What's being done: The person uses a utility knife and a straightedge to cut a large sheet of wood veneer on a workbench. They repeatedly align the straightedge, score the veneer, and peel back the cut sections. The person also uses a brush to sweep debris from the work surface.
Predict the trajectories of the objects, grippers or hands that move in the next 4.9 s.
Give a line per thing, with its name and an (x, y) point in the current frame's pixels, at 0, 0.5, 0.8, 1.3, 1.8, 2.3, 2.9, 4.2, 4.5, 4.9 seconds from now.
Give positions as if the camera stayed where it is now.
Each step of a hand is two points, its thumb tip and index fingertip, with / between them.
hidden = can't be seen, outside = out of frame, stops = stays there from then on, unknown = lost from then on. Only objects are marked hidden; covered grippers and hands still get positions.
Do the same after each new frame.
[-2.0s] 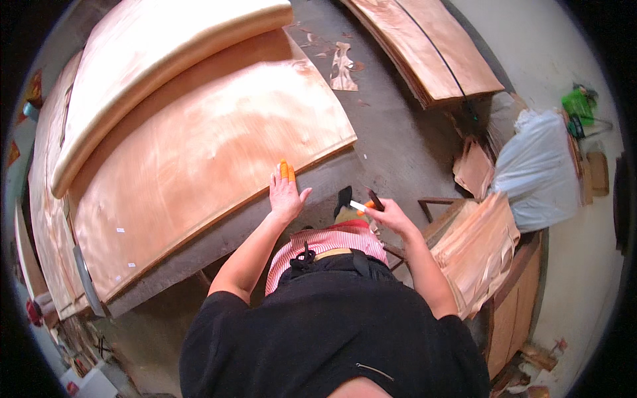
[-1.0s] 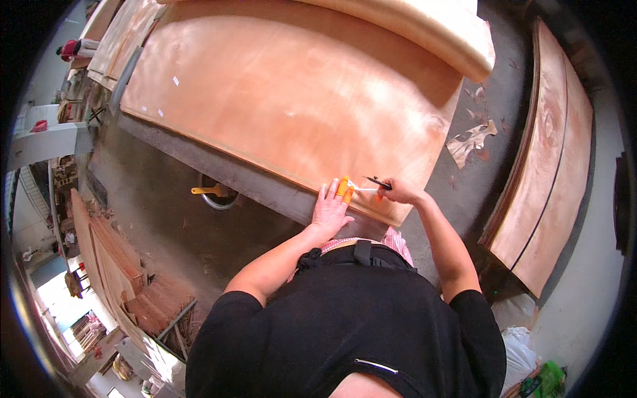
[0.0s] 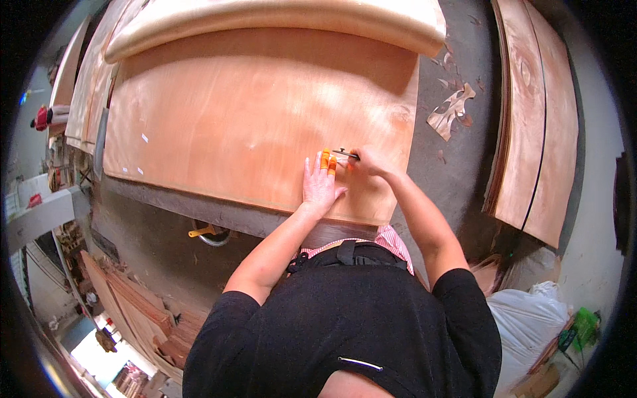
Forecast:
black utility knife: (349, 154) (422, 178) (424, 193) (420, 177) (426, 185) (427, 185) (445, 175) (250, 173) (225, 172) (234, 170)
short white tape strip: (339, 158) (409, 163) (419, 175) (413, 162) (424, 167) (426, 165) (442, 151) (243, 180) (207, 173) (227, 179)
large wood veneer sheet: (279, 14) (279, 14) (293, 10) (296, 19) (284, 51) (278, 59) (263, 114) (227, 123) stops
left hand: (344, 191)/(332, 159) (352, 88)/(349, 66) (363, 34)/(372, 0) (357, 74)/(360, 51) (337, 96)/(330, 71) (384, 31)/(373, 15) (314, 231)/(295, 190) (222, 181)/(202, 172) (214, 180)/(208, 177) (221, 189)/(218, 178)
right hand: (352, 163)/(353, 164) (412, 168)/(410, 173) (421, 178)/(416, 182) (415, 165)/(411, 168) (425, 171)/(418, 171) (428, 170)/(421, 169) (445, 156)/(437, 155) (247, 184)/(252, 188) (216, 177)/(220, 181) (231, 176)/(238, 178)

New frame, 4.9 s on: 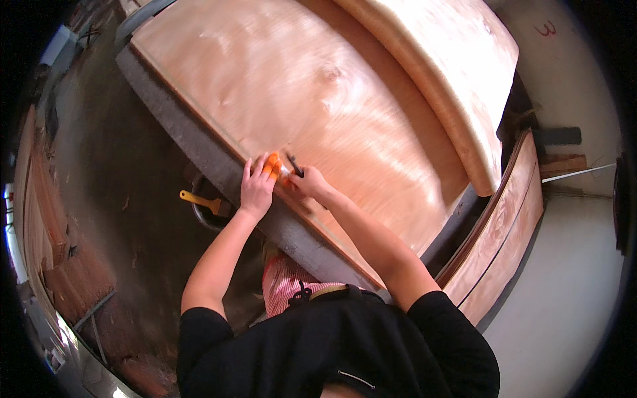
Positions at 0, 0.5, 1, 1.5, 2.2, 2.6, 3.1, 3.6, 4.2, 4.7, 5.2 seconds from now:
black utility knife: (298, 169) (366, 135) (366, 122) (393, 222) (280, 137) (241, 103) (256, 67) (288, 82) (375, 273) (361, 316) (382, 329)
short white tape strip: (285, 172) (347, 118) (357, 126) (383, 210) hidden hidden hidden hidden hidden hidden hidden
white tape strip: hidden hidden hidden hidden (262, 138) (222, 104) (250, 79) hidden hidden hidden hidden
left hand: (273, 177)/(276, 164) (312, 136)/(308, 120) (343, 134)/(344, 123) (335, 189)/(333, 172) (222, 112)/(204, 94) (218, 112)/(213, 98) (222, 118)/(217, 103) (262, 85)/(255, 67) (177, 125)/(187, 116) (340, 264)/(341, 253) (388, 298)/(388, 289)
right hand: (291, 173)/(293, 179) (352, 126)/(350, 133) (369, 134)/(369, 137) (387, 211)/(386, 218) (265, 135)/(264, 146) (227, 105)/(230, 112) (247, 78)/(255, 86) (276, 68)/(275, 84) (367, 273)/(359, 274) (356, 318)/(352, 312) (379, 331)/(375, 327)

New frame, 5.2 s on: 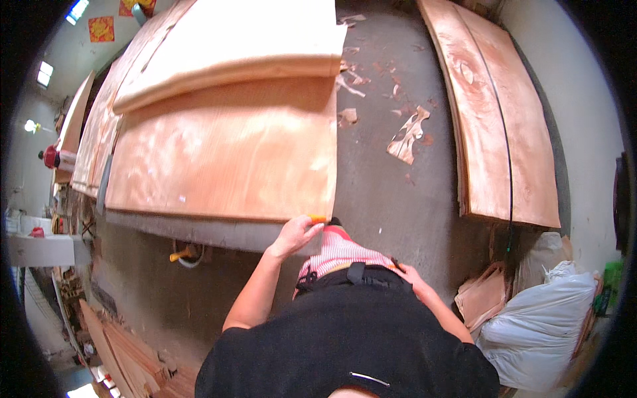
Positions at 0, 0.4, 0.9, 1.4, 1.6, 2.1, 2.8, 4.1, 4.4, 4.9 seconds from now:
black utility knife: (398, 266) (413, 226) (427, 177) (410, 112) (399, 92) (374, 73) (349, 60) outside outside outside
long white tape strip: hidden hidden hidden hidden hidden hidden hidden outside outside (255, 2)
large wood veneer sheet: (229, 65) (229, 65) (236, 80) (241, 83) (237, 82) (221, 95) (222, 155) (241, 167) stops
left hand: (319, 227)/(320, 220) (337, 147)/(336, 142) (318, 73)/(313, 48) (316, 72)/(307, 69) (332, 52)/(319, 46) (290, 48)/(290, 53) (294, 184)/(290, 195) (324, 149)/(329, 154) stops
right hand: (392, 270)/(392, 269) (423, 243)/(422, 245) (422, 181)/(420, 180) (408, 115)/(406, 117) (398, 95)/(395, 97) (375, 78)/(370, 80) (333, 46)/(332, 50) outside outside outside

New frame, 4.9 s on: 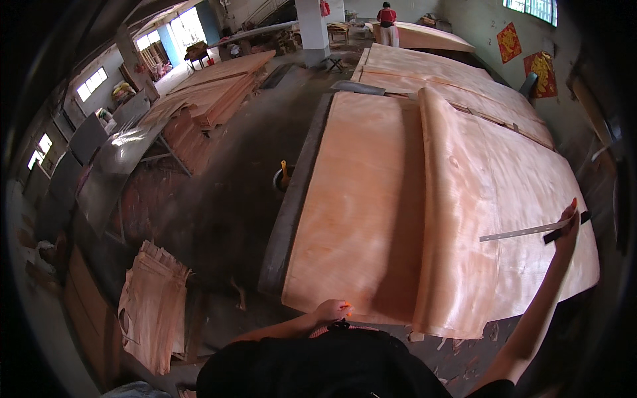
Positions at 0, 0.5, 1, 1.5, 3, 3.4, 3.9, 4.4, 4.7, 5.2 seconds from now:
black utility knife: (566, 228) (495, 359) (393, 386) (310, 343) (323, 281) (323, 269) (352, 273) (371, 279) (333, 315) (276, 283)
long white tape strip: (527, 231) (480, 349) (361, 376) (303, 330) (313, 271) (313, 258) (348, 258) (366, 274) (342, 309) (265, 279)
left hand: (353, 309)/(349, 311) (343, 296)/(343, 295) (295, 306)/(307, 292) (280, 306)/(293, 294) (290, 284)/(303, 271) (301, 262)/(313, 247) (318, 255)/(327, 246) (330, 266)/(349, 255) (316, 254)/(331, 247) (261, 227)/(271, 222)
right hand: (578, 211)/(573, 202) (523, 333)/(519, 330) (401, 383)/(396, 386) (301, 333)/(299, 334) (314, 272)/(313, 275) (315, 261)/(313, 264) (348, 261)/(343, 264) (363, 280)/(362, 285) (333, 307)/(338, 304) (275, 280)/(275, 280)

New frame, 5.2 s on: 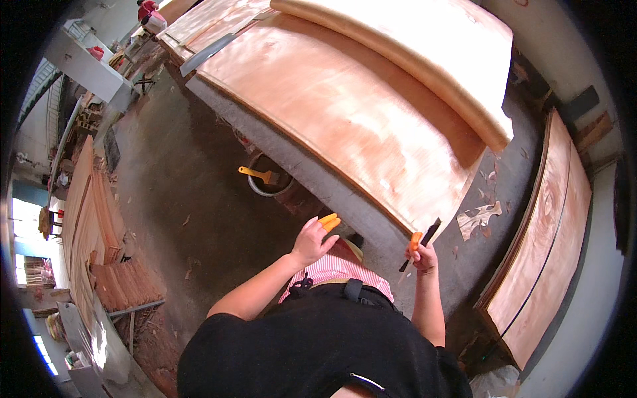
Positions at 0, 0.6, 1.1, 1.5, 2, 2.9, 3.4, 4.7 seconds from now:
black utility knife: (422, 244) (339, 239) (239, 174) (252, 110) (254, 95) (269, 83) (269, 92) (223, 75)
long white tape strip: (410, 257) (333, 250) (232, 188) (243, 113) (244, 98) (258, 86) (260, 93) (218, 74)
left hand: (337, 239)/(337, 222) (245, 245)/(247, 236) (178, 230)/(180, 226) (177, 165)/(181, 162) (220, 103)/(227, 92) (231, 116)/(242, 97) (248, 104)/(259, 86) (199, 87)/(205, 76)
right hand: (419, 244)/(414, 246) (336, 235)/(336, 240) (232, 178)/(234, 184) (242, 110)/(243, 114) (245, 96)/(244, 102) (259, 88)/(260, 93) (262, 94)/(262, 98) (218, 74)/(218, 78)

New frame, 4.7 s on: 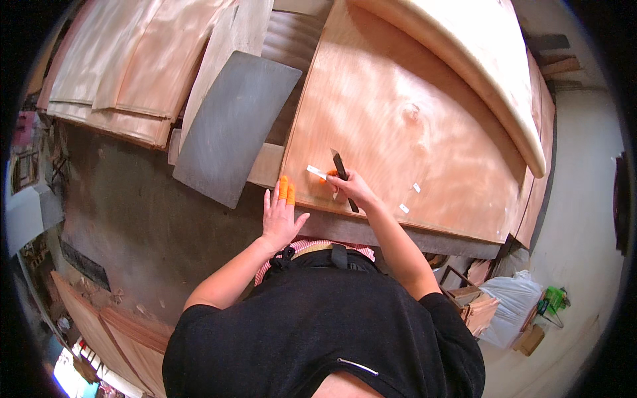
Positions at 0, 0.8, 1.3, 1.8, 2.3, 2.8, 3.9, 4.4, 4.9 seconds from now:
black utility knife: (344, 179) (399, 204) (398, 201) (365, 190) (349, 180) (369, 180) (410, 196) (411, 193) (413, 185)
long white tape strip: (318, 173) (382, 184) (379, 184) (339, 186) (334, 185) (344, 181) (401, 187) (400, 184) (398, 180)
large wood veneer sheet: (408, 134) (410, 148) (409, 148) (407, 145) (412, 148) stops
large wood veneer sheet: (473, 65) (473, 65) (473, 65) (473, 65) (473, 65) (473, 65) (447, 64) stops
left hand: (307, 215)/(290, 185) (307, 144)/(310, 143) (298, 144)/(297, 146) (291, 169)/(285, 166) (329, 217)/(330, 184) (329, 221)/(331, 187) (373, 31)/(394, 6) outside outside
right hand: (329, 178)/(326, 182) (390, 195)/(381, 194) (388, 194)/(380, 193) (350, 195)/(345, 194) (339, 187)/(337, 189) (360, 182)/(362, 180) (412, 183)/(404, 191) (412, 182)/(403, 187) (409, 177)/(400, 184)

